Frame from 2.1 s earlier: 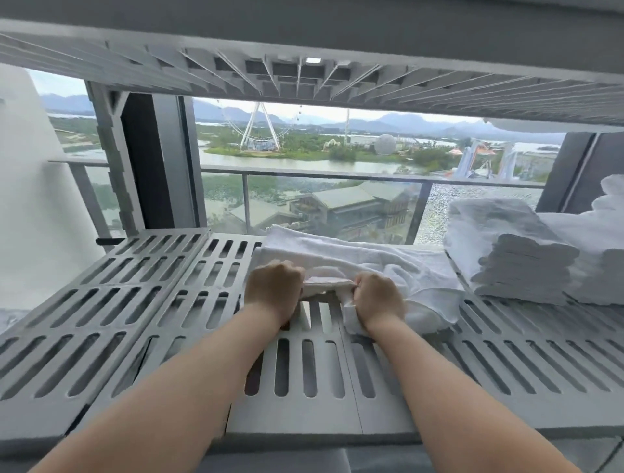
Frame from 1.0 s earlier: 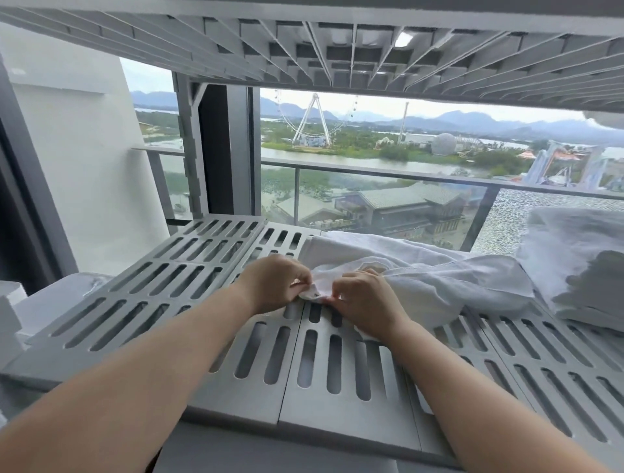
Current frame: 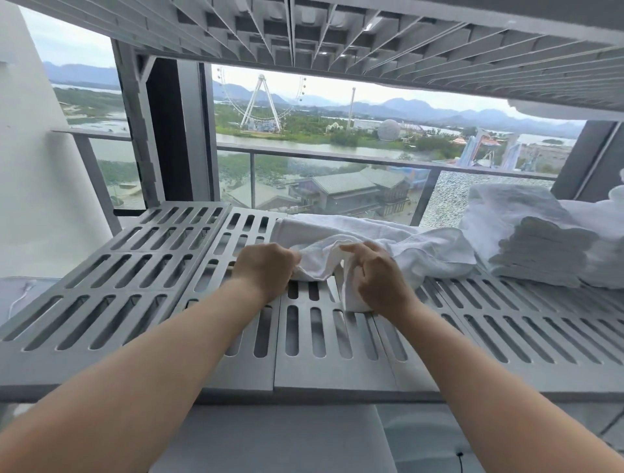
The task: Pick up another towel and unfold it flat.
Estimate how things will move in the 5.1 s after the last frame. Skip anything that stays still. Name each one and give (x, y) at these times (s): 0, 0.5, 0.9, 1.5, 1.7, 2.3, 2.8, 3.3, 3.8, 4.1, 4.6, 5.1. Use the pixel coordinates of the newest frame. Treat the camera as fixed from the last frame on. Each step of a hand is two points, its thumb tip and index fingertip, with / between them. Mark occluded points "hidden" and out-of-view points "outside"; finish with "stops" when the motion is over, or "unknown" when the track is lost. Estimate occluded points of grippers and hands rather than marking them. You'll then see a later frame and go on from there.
white towel: (371, 244) (399, 257) (406, 260) (382, 225) (372, 228) (384, 227) (379, 233) (379, 226) (368, 223) (370, 229) (376, 230) (372, 236)
left hand: (284, 262)/(288, 262) (282, 266)/(284, 271) (323, 274)/(317, 275) (302, 222)/(300, 227) (280, 218)/(281, 223) (277, 232)/(272, 234) (283, 227)/(278, 226) (310, 189)/(310, 189) (272, 216)/(279, 219) (274, 220)/(281, 221) (277, 227)/(283, 231) (259, 241)/(261, 244)
right hand: (362, 265)/(344, 249) (446, 291)/(441, 295) (457, 295)/(448, 299) (454, 245)/(440, 247) (450, 243)/(442, 243) (470, 235)/(461, 218) (451, 245)/(443, 244) (447, 215)/(440, 216) (462, 247)/(451, 245) (466, 255)/(454, 255) (472, 258)/(459, 255) (484, 267)/(467, 266)

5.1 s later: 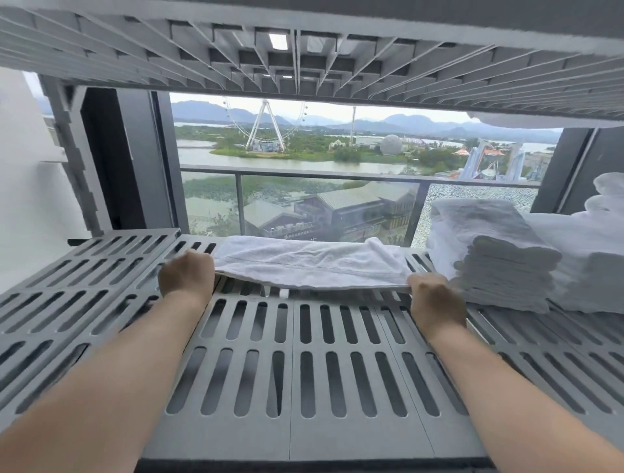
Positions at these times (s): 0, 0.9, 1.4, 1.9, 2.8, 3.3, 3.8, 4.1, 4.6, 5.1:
white towel: (310, 262) (305, 344) (301, 358) (313, 366) (291, 307) (298, 316) (299, 316) (304, 318) (298, 311) (297, 309)
left hand: (182, 273)/(190, 275) (63, 439)/(86, 426) outside/(42, 454) (75, 467)/(95, 451) (387, 290)/(391, 282) (392, 293)/(385, 279) (385, 293)/(388, 293) (328, 267)/(324, 264) (303, 272)/(291, 255) (312, 270)/(285, 256)
right hand: (435, 294)/(419, 292) (499, 425)/(473, 407) (514, 446)/(479, 416) (513, 446)/(484, 429) (423, 302)/(423, 311) (406, 289)/(411, 290) (400, 283)/(389, 279) (388, 271)/(383, 268) (359, 249)/(351, 244) (365, 248)/(360, 247)

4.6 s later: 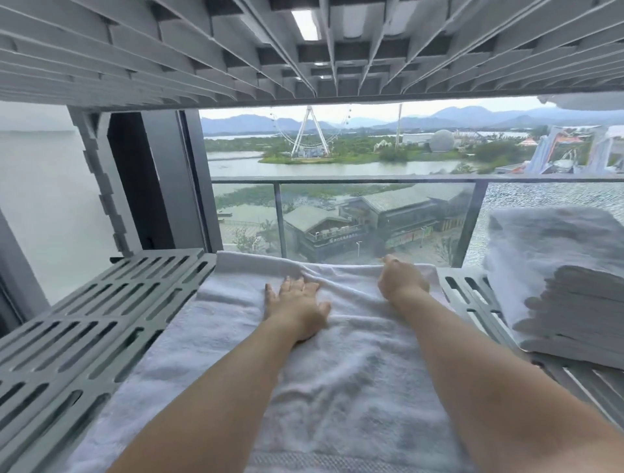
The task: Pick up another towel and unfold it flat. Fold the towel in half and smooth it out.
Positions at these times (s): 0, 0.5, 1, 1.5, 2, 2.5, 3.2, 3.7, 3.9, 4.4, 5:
white towel: (322, 346) (320, 343) (329, 337) (339, 342) (336, 338) (326, 343) (328, 337) (320, 344) (321, 343) (321, 340) (324, 337)
left hand: (326, 301)/(315, 280) (336, 300)/(308, 280) (329, 256)/(327, 262) (331, 266)/(335, 270) (327, 269)/(339, 259) (305, 281)/(289, 264) (262, 283)/(244, 281) (230, 253)/(242, 239) (229, 262)/(234, 266) (237, 246)/(226, 263) (265, 270)/(268, 269)
right hand: (395, 272)/(387, 266) (404, 270)/(398, 269) (416, 267)/(405, 270) (416, 270)/(408, 277) (401, 271)/(402, 270) (385, 267)/(394, 252) (286, 284)/(282, 275) (263, 297)/(266, 279) stops

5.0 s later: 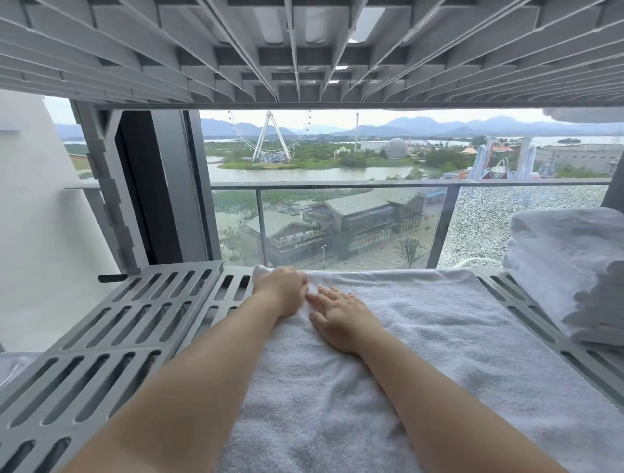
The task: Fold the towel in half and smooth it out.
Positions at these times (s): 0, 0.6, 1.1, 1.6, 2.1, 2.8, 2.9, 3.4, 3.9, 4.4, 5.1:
white towel: (375, 346) (377, 361) (414, 385) (414, 388) (384, 368) (368, 351) (370, 350) (368, 348) (385, 378) (414, 422) (416, 427)
left hand: (303, 280)/(301, 279) (310, 305)/(299, 304) (298, 389)/(288, 364) (310, 389)/(335, 338) (362, 333)/(342, 305) (330, 278)/(316, 283) (319, 276)/(315, 280) (301, 272)/(306, 270) (296, 281)/(309, 282) (305, 383)/(323, 381) (265, 395)/(274, 391)
right hand: (311, 310)/(308, 291) (332, 316)/(333, 314) (351, 408)/(357, 359) (390, 372)/(385, 364) (381, 329)/(386, 316) (392, 269)/(395, 280) (391, 271)/(395, 280) (405, 273)/(401, 275) (445, 283)/(435, 282) (523, 367)/(498, 357) (542, 386)/(511, 374)

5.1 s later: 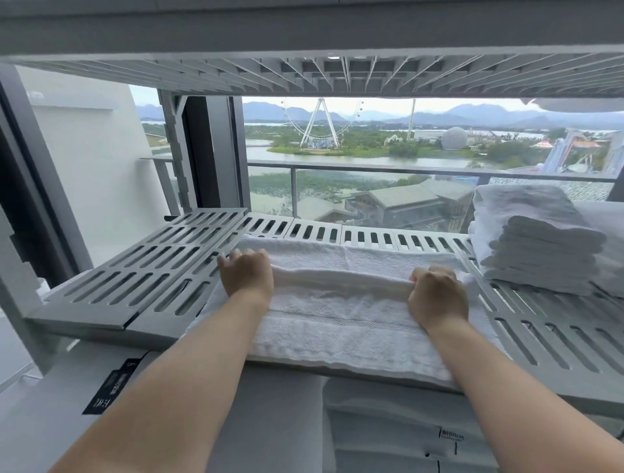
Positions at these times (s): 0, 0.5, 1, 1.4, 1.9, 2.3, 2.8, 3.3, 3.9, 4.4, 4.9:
white towel: (341, 299) (344, 299) (329, 300) (327, 294) (338, 297) (345, 297) (344, 295) (350, 297) (344, 293) (346, 300) (353, 299)
left hand: (253, 266)/(259, 268) (318, 272)/(331, 268) (396, 270)/(403, 278) (442, 256)/(439, 264) (461, 255)/(441, 260) (446, 264)/(444, 268) (448, 251)/(446, 260) (455, 242)/(449, 251) (459, 273)/(451, 253) (422, 261)/(416, 267) (327, 260)/(315, 265)
right hand: (430, 288)/(418, 283) (430, 285)/(414, 280) (453, 264)/(454, 260) (464, 269)/(460, 267) (468, 266)/(455, 260) (457, 260)/(449, 261) (451, 257)/(448, 253) (452, 252)/(452, 254) (460, 257)/(449, 257) (444, 256)/(439, 257) (363, 257)/(362, 256)

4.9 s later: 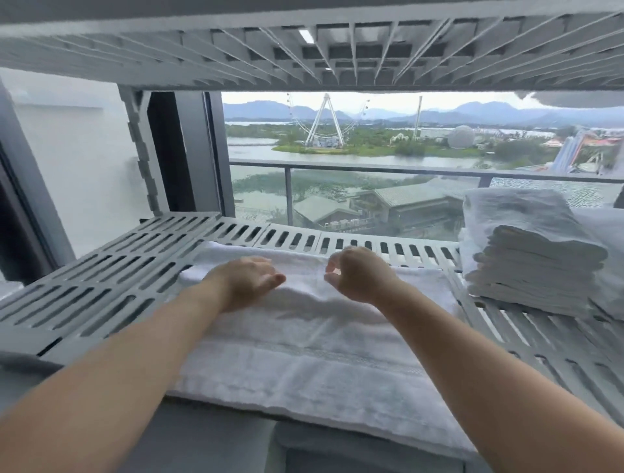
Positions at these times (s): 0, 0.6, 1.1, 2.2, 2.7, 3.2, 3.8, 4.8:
white towel: (317, 320) (307, 322) (307, 317) (289, 316) (300, 323) (313, 323) (299, 335) (307, 313)
left hand: (286, 275)/(278, 278) (217, 255)/(238, 253) (194, 240)/(202, 249) (223, 254)/(249, 257) (283, 285)/(277, 261) (263, 277)/(233, 264) (257, 329)/(255, 327) (215, 275)/(235, 275)
right hand: (328, 272)/(330, 270) (262, 287)/(263, 267) (281, 271)/(269, 259) (267, 256)/(265, 264) (324, 286)/(347, 270) (370, 301)/(387, 282) (327, 360)/(337, 362) (417, 322)/(403, 295)

